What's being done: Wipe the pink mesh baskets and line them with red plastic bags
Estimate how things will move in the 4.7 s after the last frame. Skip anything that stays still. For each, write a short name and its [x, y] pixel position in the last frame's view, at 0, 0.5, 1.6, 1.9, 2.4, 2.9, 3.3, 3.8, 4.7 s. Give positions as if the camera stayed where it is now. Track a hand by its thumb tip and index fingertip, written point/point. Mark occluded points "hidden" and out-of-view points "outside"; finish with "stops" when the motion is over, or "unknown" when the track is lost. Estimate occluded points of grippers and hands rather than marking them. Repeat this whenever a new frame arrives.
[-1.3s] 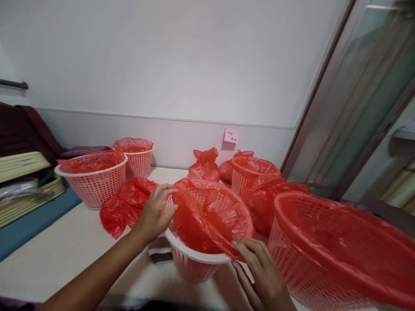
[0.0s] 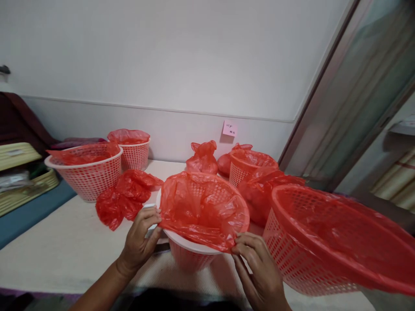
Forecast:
left hand: [158, 224]/[162, 219] [157, 227]/[161, 224] [159, 228]/[161, 227] [146, 208]/[148, 211] [166, 191]/[160, 195] [162, 186]/[162, 195] [163, 189]/[162, 191] [161, 194]/[165, 198] [156, 209]/[157, 208]
right hand: [239, 253]/[231, 249] [236, 256]/[230, 255] [248, 263]/[236, 257] [224, 252]/[216, 235] [218, 253]/[207, 242] [219, 253]/[207, 239] [217, 253]/[205, 238] [217, 251]/[204, 236] [216, 251]/[206, 248]

